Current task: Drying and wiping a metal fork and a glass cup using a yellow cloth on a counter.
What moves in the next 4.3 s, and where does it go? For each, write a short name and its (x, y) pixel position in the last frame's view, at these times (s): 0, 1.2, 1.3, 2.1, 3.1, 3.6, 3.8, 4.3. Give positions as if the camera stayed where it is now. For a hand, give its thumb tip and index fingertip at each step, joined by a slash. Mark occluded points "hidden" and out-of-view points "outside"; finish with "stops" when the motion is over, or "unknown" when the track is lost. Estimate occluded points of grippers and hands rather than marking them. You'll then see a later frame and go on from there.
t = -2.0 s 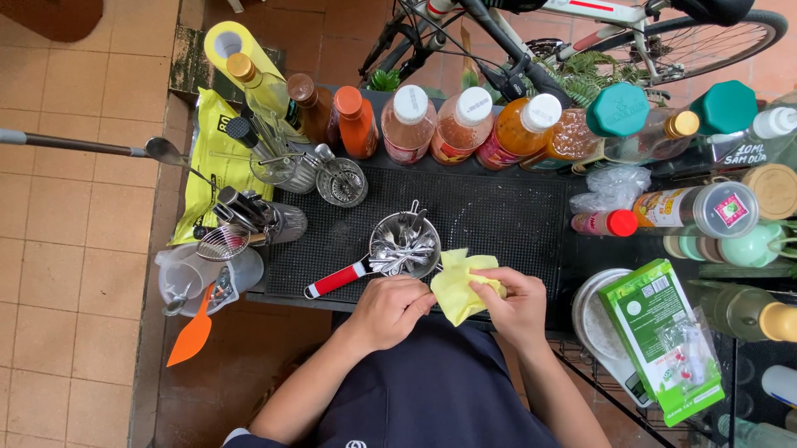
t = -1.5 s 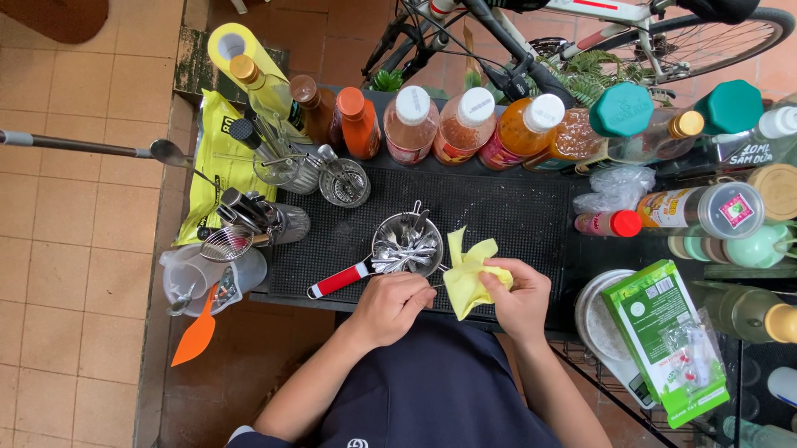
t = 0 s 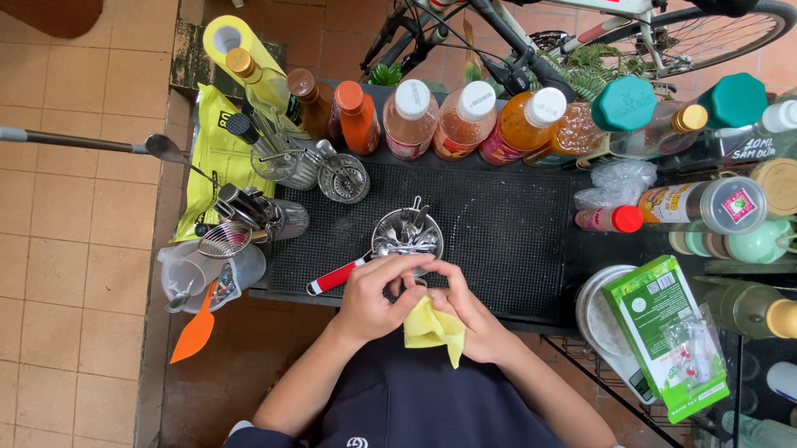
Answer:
yellow cloth: (435, 329) (439, 333) (441, 335) (464, 280) (458, 267) (466, 266) (466, 279) (508, 243)
small metal fork: (411, 279) hidden hidden (473, 268) (469, 282) (485, 277) (476, 274) (455, 283)
left hand: (423, 286)/(428, 259) (418, 286)/(428, 272) (431, 295)/(444, 278) (448, 308)/(443, 302) (436, 287)/(445, 288) (451, 299)/(449, 284) (439, 288)/(442, 285) (444, 291)/(440, 292)
right hand: (437, 296)/(425, 268) (440, 304)/(434, 260) (444, 309)/(435, 262) (487, 266)/(480, 235) (477, 281)/(465, 271) (468, 289)/(460, 267) (456, 292)/(460, 271) (499, 265)/(504, 246)

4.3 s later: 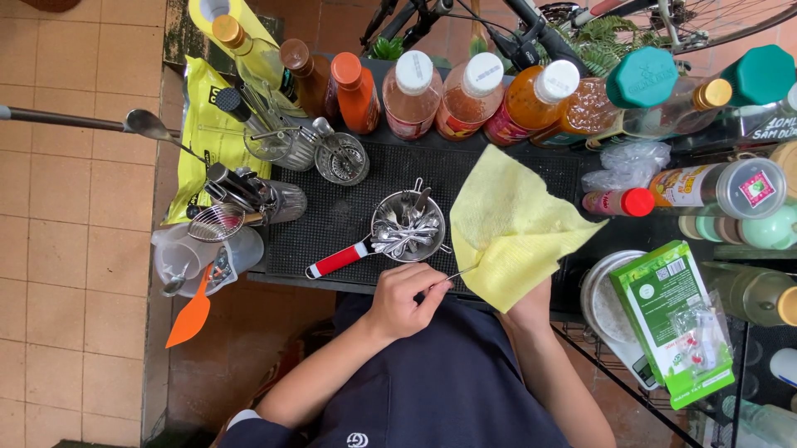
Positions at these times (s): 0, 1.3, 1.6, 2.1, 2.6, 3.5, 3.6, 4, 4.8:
yellow cloth: (513, 231) (485, 250) (481, 250) (492, 244) (489, 236) (515, 238) (514, 238) (502, 246) (471, 277)
small metal fork: (458, 274) (439, 281) (436, 285) (443, 287) (442, 287) (470, 284) (468, 284) (461, 295) hidden
left hand: (447, 282)/(443, 283) (434, 286)/(430, 286) (433, 291)/(429, 291) (436, 297)/(430, 296) (438, 292)/(434, 289) outside/(531, 444) unknown
right hand: (504, 254)/(509, 235) (486, 250)/(478, 236) (453, 277)/(454, 263) (474, 262)/(475, 247) (489, 249)/(479, 243) (510, 244)/(500, 232) (504, 246)/(498, 235) (500, 253)/(488, 247) (479, 278)/(461, 270)

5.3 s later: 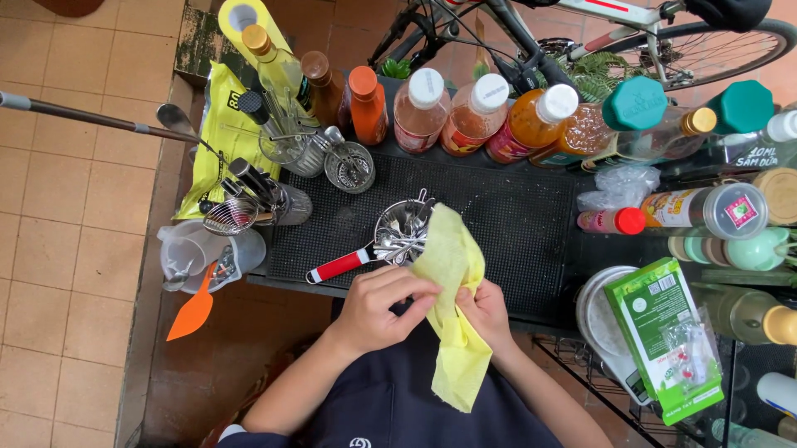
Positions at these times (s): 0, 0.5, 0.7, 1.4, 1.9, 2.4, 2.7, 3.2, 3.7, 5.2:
yellow cloth: (453, 299) (464, 298) (479, 307) (446, 331) (440, 330) (444, 320) (441, 310) (435, 292) (444, 313) (463, 326)
left hand: (430, 296)/(433, 288) (449, 321)/(451, 311) (449, 311)/(442, 303) (422, 291)/(423, 280) (387, 269)/(381, 267) (420, 293)/(414, 289) (410, 286)/(402, 285) (423, 292)/(423, 285) (414, 280)/(416, 279) (419, 288)/(416, 281)
right hand: (462, 285)/(448, 277) (457, 287)/(445, 284) (456, 296)/(452, 284) (419, 331)/(421, 305) (423, 314)/(422, 317) (430, 304)/(420, 301) (443, 292)/(427, 286) (437, 296)/(420, 280) (450, 283)/(435, 292) (439, 291)/(423, 284)

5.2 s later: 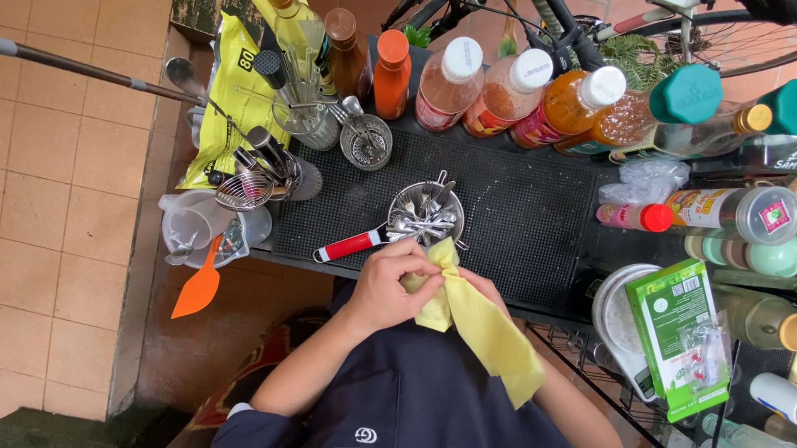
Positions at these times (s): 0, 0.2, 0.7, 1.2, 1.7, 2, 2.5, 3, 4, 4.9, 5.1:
yellow cloth: (476, 317) (466, 321) (474, 320) (468, 320) (471, 324) (472, 322) (476, 321) (462, 331) (441, 307) (374, 324) (367, 324)
small metal fork: hidden (422, 262) (402, 219) (349, 130) (357, 126) (365, 121) (372, 119) (370, 121) (377, 126) stops
small metal fork: hidden hidden hidden hidden hidden hidden hidden hidden (345, 233) (329, 315) (326, 332)
left hand: (439, 280)/(435, 272) (422, 259)/(420, 253) (399, 217)/(398, 216) (376, 176)/(366, 148) (377, 150)/(363, 131) (379, 152)/(369, 131) (384, 147)/(377, 138) (382, 152)/(377, 145) (342, 260)/(344, 256) (303, 355)/(315, 346) (302, 356)/(307, 351)
right hand: (452, 281)/(435, 272) (437, 296)/(424, 284) (446, 286)/(434, 297) (429, 302)/(427, 307) (431, 305)/(423, 299) (429, 305)/(424, 305) (436, 307)/(431, 311) (422, 316)/(421, 319) (360, 311)/(358, 291) (361, 299)/(362, 290) (346, 309)/(354, 288)

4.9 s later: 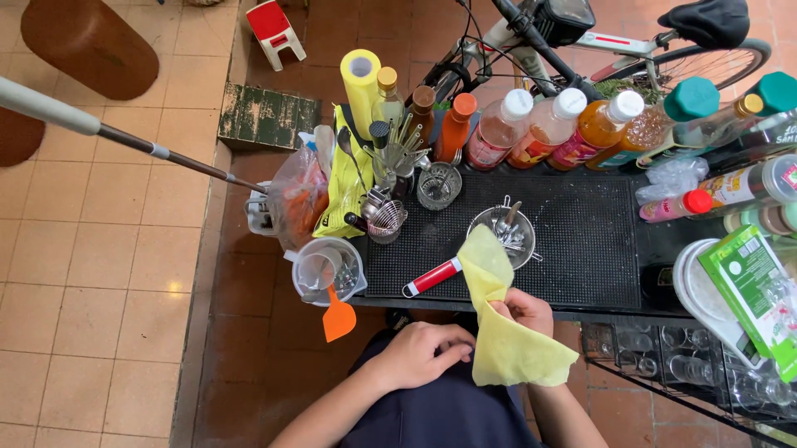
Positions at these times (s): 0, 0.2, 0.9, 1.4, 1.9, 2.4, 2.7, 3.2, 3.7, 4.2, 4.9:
yellow cloth: (508, 321) (506, 319) (493, 338) (513, 319) (555, 312) (535, 312) (559, 311) (598, 297) (639, 261) (656, 224) (606, 225)
small metal fork: (475, 314) (474, 331) (458, 331) (472, 317) (491, 310) (511, 312) (537, 313) (582, 302) (621, 272) (616, 260) (574, 244)
left hand: (466, 352)/(471, 344) (467, 351)/(464, 350) (458, 344)/(449, 344) (458, 340)/(437, 345) (469, 332)/(451, 341) (507, 327)/(494, 339) (536, 325)/(519, 331) (592, 305)/(571, 318) (615, 281)/(594, 296) (609, 268)/(592, 283) (552, 228)/(544, 236)
right hand: (492, 301)/(486, 296) (484, 310)/(482, 293) (474, 320)/(466, 305) (505, 304)/(498, 287) (533, 307)/(527, 291) (522, 309)/(516, 294) (563, 290)/(538, 294) (616, 279)/(590, 282) (663, 253)/(637, 253) (645, 256)/(646, 231) (630, 252)/(610, 253)

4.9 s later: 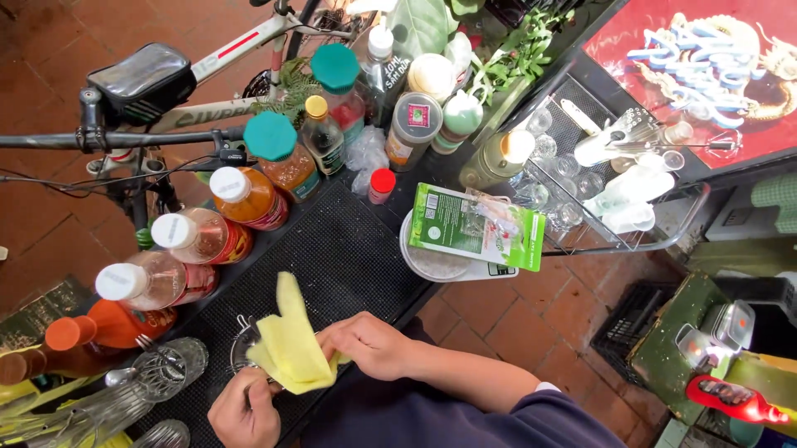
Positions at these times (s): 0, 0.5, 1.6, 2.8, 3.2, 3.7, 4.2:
yellow cloth: (291, 345) (284, 379) (343, 293) (356, 274) (357, 301) (376, 287) (330, 354)
small metal fork: (285, 379) (253, 393) (325, 352) (324, 328) (331, 352) (325, 353) (307, 409)
left hand: (262, 372)/(268, 378) (241, 386)/(249, 393) (326, 364)/(322, 367) (311, 368)/(322, 363) (324, 368)/(326, 369) (298, 397)/(310, 395) (284, 439)/(290, 433)
right hand: (329, 350)/(321, 357) (295, 382)/(291, 372) (334, 308)/(325, 295) (355, 277)/(335, 271) (348, 311)/(339, 293) (369, 294)/(358, 284) (326, 360)/(307, 344)

